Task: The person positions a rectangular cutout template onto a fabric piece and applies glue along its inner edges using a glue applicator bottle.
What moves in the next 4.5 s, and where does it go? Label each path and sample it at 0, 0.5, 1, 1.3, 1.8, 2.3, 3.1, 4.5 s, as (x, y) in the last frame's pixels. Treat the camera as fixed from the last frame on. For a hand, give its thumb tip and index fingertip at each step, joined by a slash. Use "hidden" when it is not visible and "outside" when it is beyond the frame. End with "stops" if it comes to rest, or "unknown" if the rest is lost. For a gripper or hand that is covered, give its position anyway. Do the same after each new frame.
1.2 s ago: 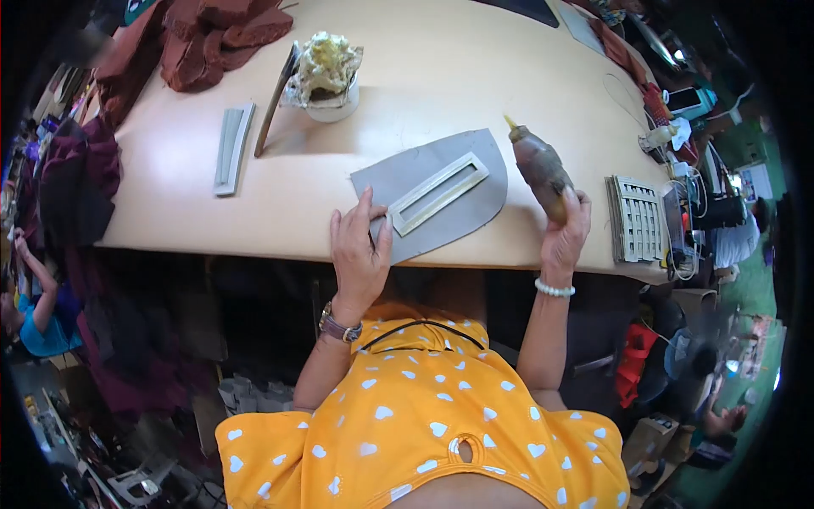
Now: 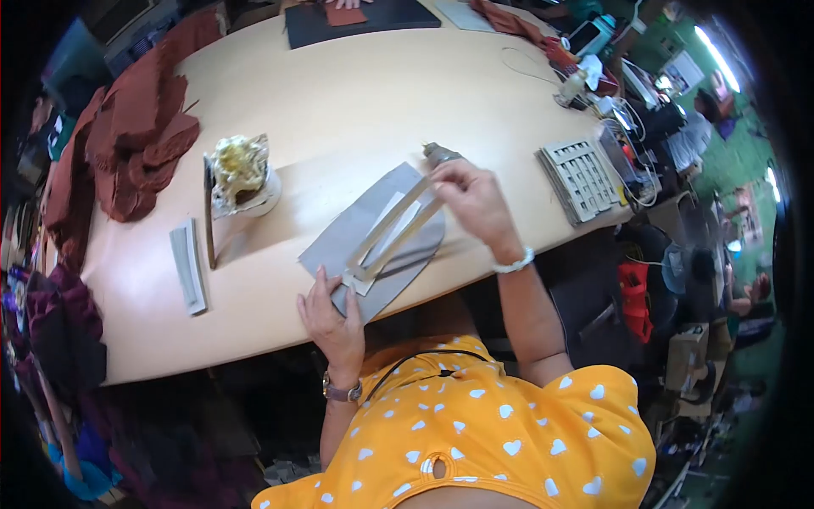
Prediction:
glue applicator bottle with yellow nozzle: (441, 157) (441, 157) (441, 157) (441, 157) (472, 175) (463, 195) (455, 193) (402, 269)
beige rectangular cutout template: (397, 228) (592, 170) (584, 174) hidden hidden hidden hidden hidden
right hand: (440, 182)/(435, 182) (619, 154)/(619, 157) (611, 158)/(610, 161) (557, 151)/(557, 143) (499, 189)/(504, 173) (488, 193)/(496, 177) (478, 187)/(486, 180) (415, 273)/(431, 245)

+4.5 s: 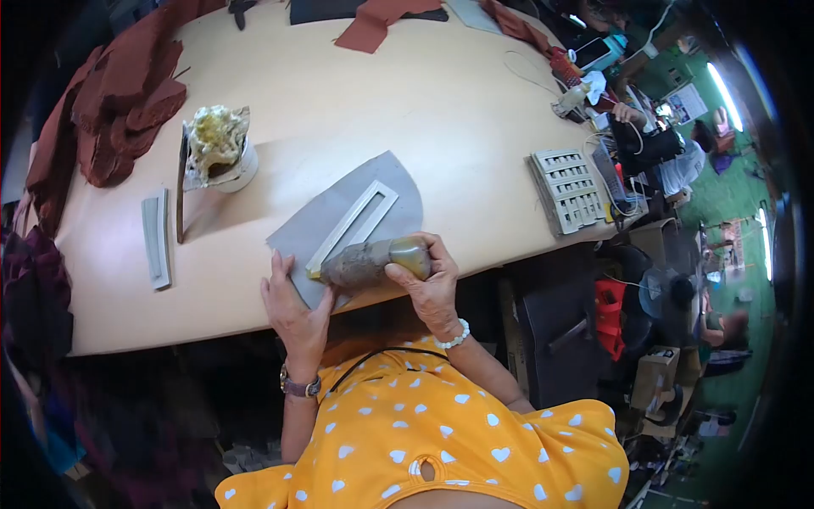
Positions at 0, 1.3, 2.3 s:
glue applicator bottle with yellow nozzle: (371, 262) (460, 218) (417, 217)
right hand: (385, 268)/(405, 240) (503, 221)/(482, 213) (438, 223)/(451, 215)

